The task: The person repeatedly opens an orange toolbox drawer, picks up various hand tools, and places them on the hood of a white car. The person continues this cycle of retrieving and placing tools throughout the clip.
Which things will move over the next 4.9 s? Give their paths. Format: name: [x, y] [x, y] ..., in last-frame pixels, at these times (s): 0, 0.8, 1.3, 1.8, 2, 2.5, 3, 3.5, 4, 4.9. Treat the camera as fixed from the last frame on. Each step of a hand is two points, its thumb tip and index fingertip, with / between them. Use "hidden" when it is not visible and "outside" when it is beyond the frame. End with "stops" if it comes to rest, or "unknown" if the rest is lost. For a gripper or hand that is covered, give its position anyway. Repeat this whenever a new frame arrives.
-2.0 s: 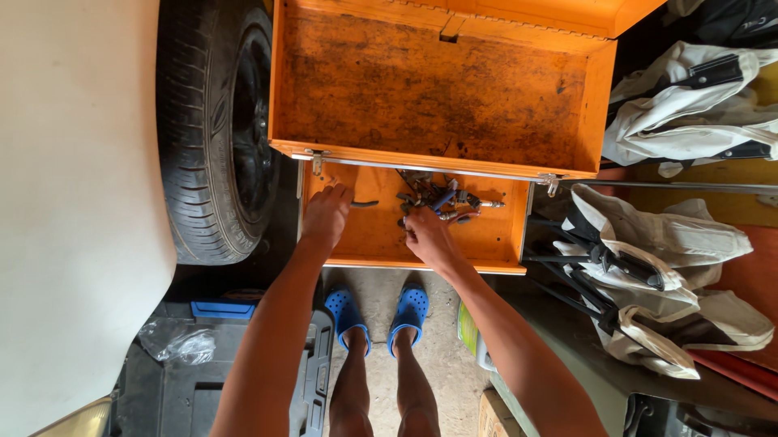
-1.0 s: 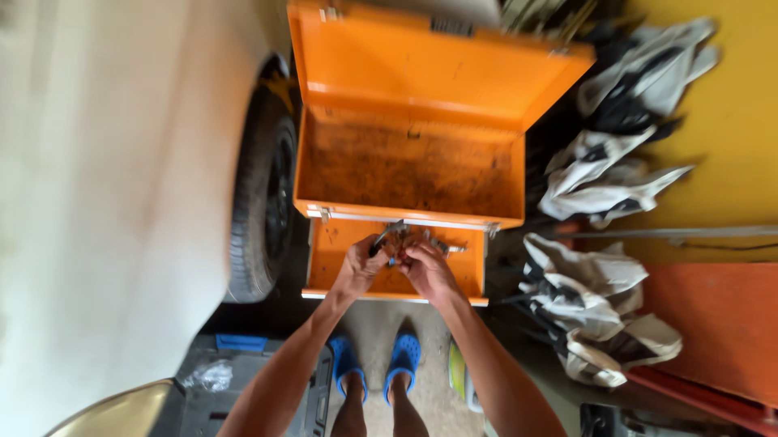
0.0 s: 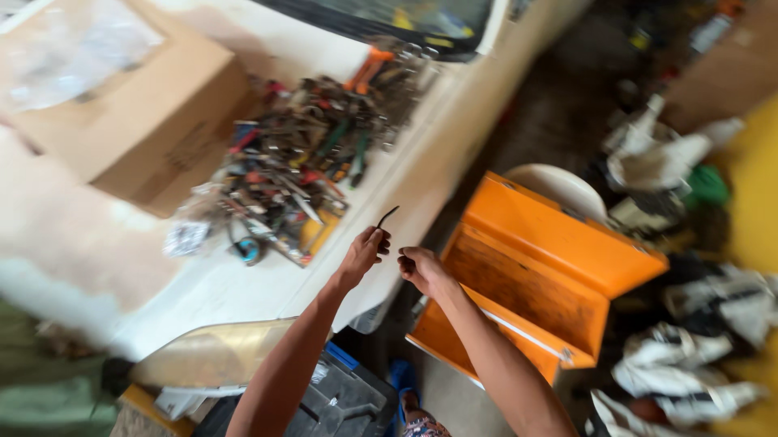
thin curved black metal tool: [387, 217] [252, 218] [247, 211] hidden hidden hidden hidden hidden hidden hidden
left hand: [379, 232]/[387, 238] [274, 222]/[270, 225] [268, 212]/[265, 214] [260, 209]/[259, 208] [282, 199]/[283, 194] [352, 197]/[356, 191] [442, 223]/[446, 218] [555, 266]/[555, 252] [611, 333]/[607, 313] [607, 310]/[601, 293]
right hand: [406, 252]/[401, 255] [308, 208]/[303, 213] [277, 207]/[271, 204] [290, 191]/[286, 190] [310, 191]/[308, 188] [389, 204]/[384, 200] [484, 265]/[487, 247] [571, 286]/[561, 269] [618, 329]/[600, 305] [628, 317]/[612, 287]

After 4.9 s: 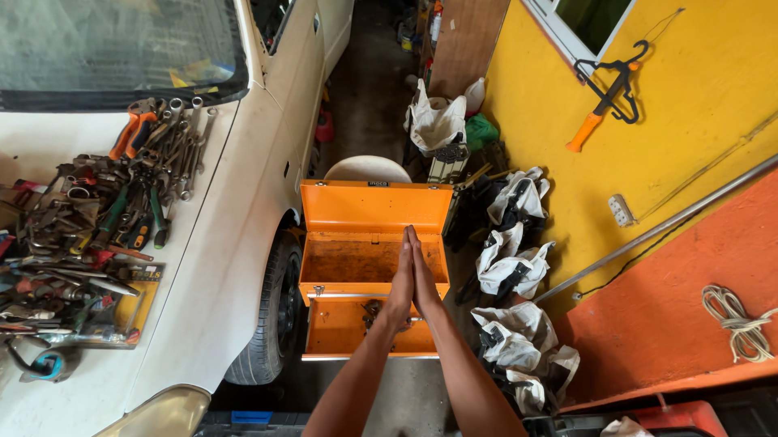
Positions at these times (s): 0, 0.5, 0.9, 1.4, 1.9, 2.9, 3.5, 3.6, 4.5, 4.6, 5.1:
short silver metal fitting: [415, 320] [415, 320] [415, 320] [415, 320] [415, 320] [403, 307] [407, 309] [407, 315] [404, 321] stops
left hand: [405, 248]/[407, 237] [399, 248]/[384, 226] [375, 264]/[368, 237] [354, 311]/[356, 307] [362, 337]/[363, 336] [376, 332]/[380, 328] [388, 332]/[388, 325] [388, 333]/[387, 324] [386, 307]/[394, 312] [383, 308]/[390, 312] [377, 309]/[385, 313]
right hand: [419, 245]/[410, 228] [404, 253]/[420, 228] [392, 274]/[402, 245] [407, 318]/[406, 309] [402, 340]/[398, 336] [408, 315]/[399, 308] [407, 319]/[401, 307] [407, 319]/[405, 310] [388, 320]/[388, 312] [393, 315]/[392, 306] [404, 326]/[404, 319]

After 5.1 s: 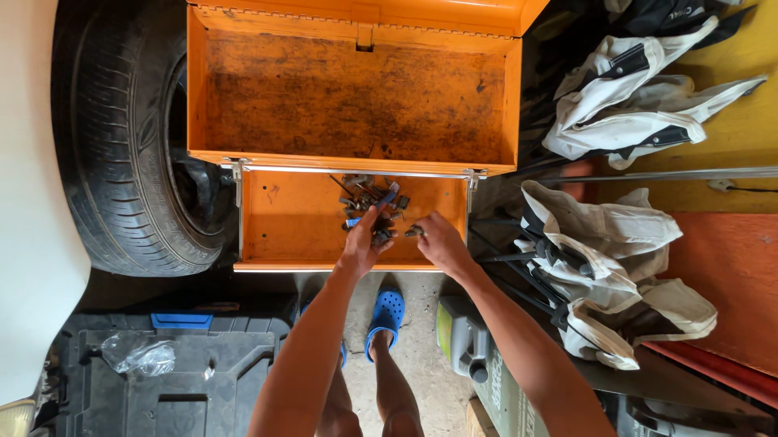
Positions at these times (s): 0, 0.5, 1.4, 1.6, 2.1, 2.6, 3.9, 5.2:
handful of small metal bits and sockets: [382, 232] [374, 226] [330, 278] [289, 311] outside outside outside outside
short silver metal fitting: [413, 232] [413, 220] [399, 210] [346, 229] [39, 221] outside outside hidden
left hand: [372, 206]/[385, 214] [359, 204]/[375, 199] [331, 221]/[339, 187] [305, 237]/[319, 197] outside/[17, 243] outside outside outside
right hand: [419, 237]/[418, 226] [406, 229]/[409, 218] [414, 235]/[399, 205] [368, 254]/[351, 221] [55, 259]/[44, 198] outside outside outside

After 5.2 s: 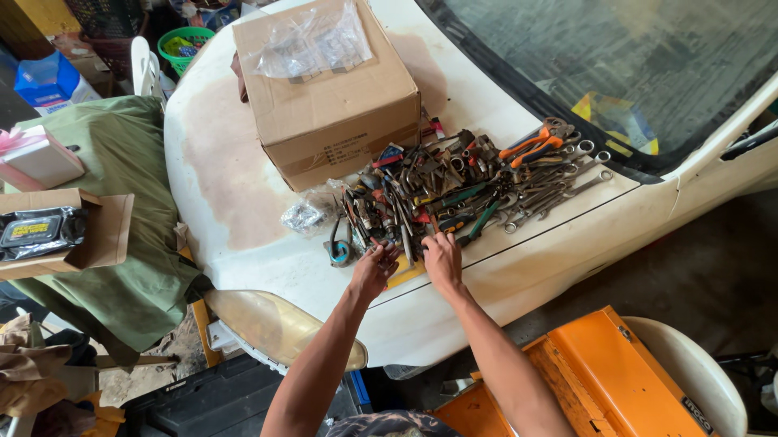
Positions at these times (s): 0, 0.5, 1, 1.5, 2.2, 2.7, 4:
left hand: [378, 247]/[385, 244] [382, 245]/[389, 244] [375, 250]/[383, 248] [374, 247]/[380, 248] [372, 238]/[382, 241] [360, 239]/[364, 234] [529, 414]/[535, 409]
right hand: [426, 250]/[425, 243] [402, 260]/[402, 252] [414, 250]/[411, 250] [397, 260]/[396, 255] [381, 247]/[381, 237] [397, 248]/[396, 236] outside

